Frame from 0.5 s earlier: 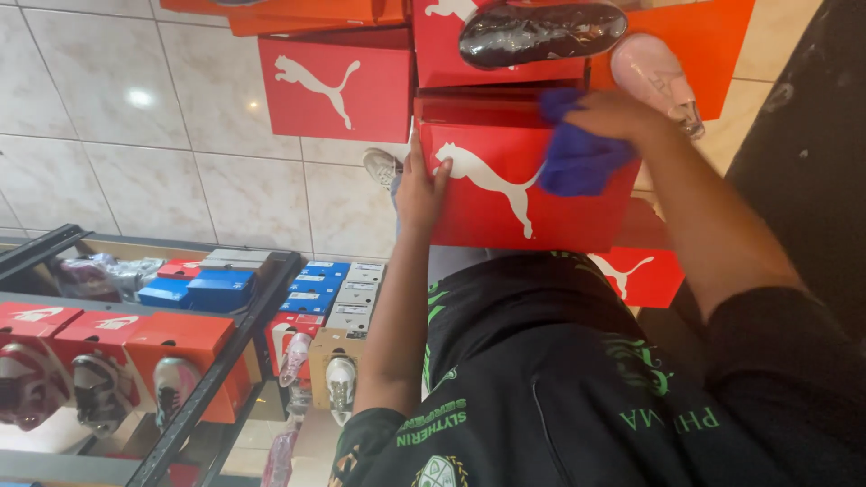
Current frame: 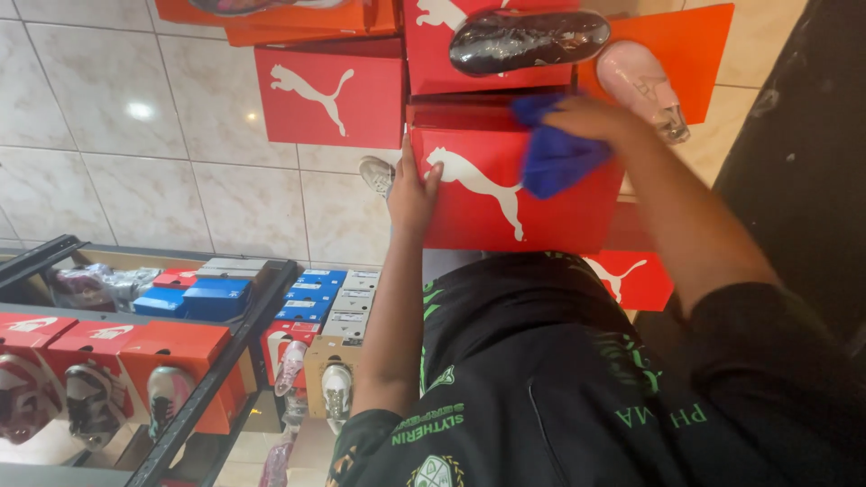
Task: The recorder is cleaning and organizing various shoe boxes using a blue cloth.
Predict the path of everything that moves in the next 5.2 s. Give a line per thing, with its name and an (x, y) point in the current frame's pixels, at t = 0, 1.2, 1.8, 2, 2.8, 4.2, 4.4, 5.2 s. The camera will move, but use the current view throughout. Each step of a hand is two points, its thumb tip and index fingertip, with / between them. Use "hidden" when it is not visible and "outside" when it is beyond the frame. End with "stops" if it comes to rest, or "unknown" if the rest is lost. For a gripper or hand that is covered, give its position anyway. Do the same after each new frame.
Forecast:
blue cloth: (559, 149) (454, 144) (475, 142) (470, 152) (479, 177) (592, 194) (588, 136) (577, 165)
red Puma shoe box: (511, 183) (514, 184) (512, 181) (509, 174) (543, 171) (553, 161) (537, 158) (524, 137)
left hand: (438, 164)/(405, 135) (435, 166)/(405, 129) (436, 158)/(405, 126) (432, 163)/(405, 124) (414, 136)/(421, 118) (446, 130)/(428, 82) (464, 121)/(432, 81) (471, 95)/(427, 71)
right hand: (532, 117)/(544, 117) (432, 106)/(428, 111) (460, 103)/(460, 108) (460, 115)/(463, 107) (452, 192)/(463, 153) (553, 185)/(591, 157) (556, 126)/(601, 94) (549, 174)/(573, 138)

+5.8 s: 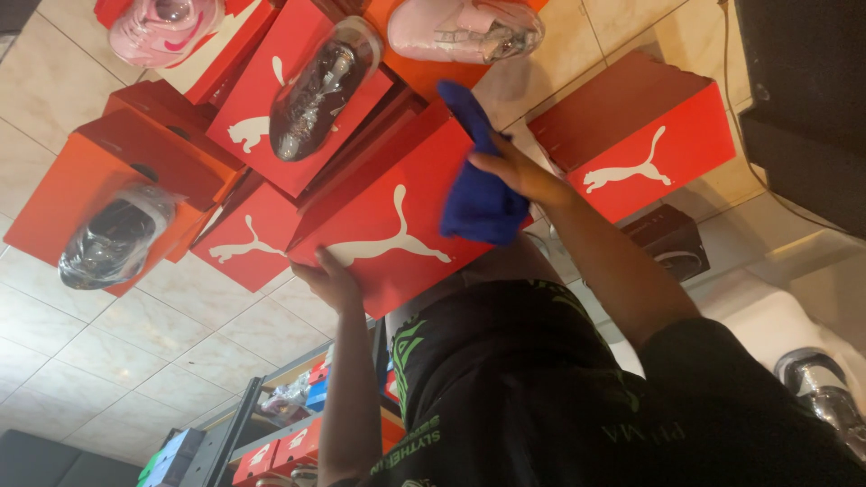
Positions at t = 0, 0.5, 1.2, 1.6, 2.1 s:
blue cloth: (480, 183) (469, 164) (468, 159) (506, 202) (502, 205)
right hand: (467, 160)/(467, 126) (442, 126)/(451, 101) (438, 124)/(447, 101) (476, 178)/(484, 154) (485, 183)/(485, 155)

